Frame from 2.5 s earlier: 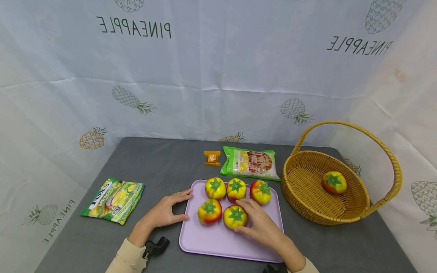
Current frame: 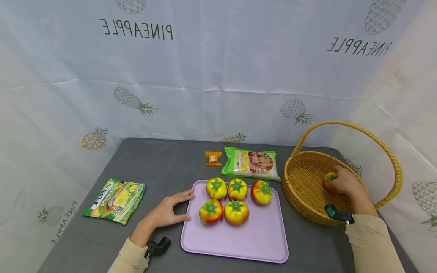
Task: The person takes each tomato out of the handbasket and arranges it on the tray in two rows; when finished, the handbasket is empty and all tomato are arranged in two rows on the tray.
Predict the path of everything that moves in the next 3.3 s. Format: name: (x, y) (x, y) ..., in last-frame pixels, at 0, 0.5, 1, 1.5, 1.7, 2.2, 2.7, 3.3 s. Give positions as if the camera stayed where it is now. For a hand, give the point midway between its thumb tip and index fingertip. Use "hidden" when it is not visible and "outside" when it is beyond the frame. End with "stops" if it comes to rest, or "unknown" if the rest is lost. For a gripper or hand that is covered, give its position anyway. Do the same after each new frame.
yellow-red tomato with green top: (332, 182) (331, 181) (317, 173) (306, 174) (300, 177) (285, 193) (267, 214) (263, 219)
right hand: (332, 176) (334, 178) (318, 170) (309, 172) (303, 176) (286, 193) (268, 215) (263, 220)

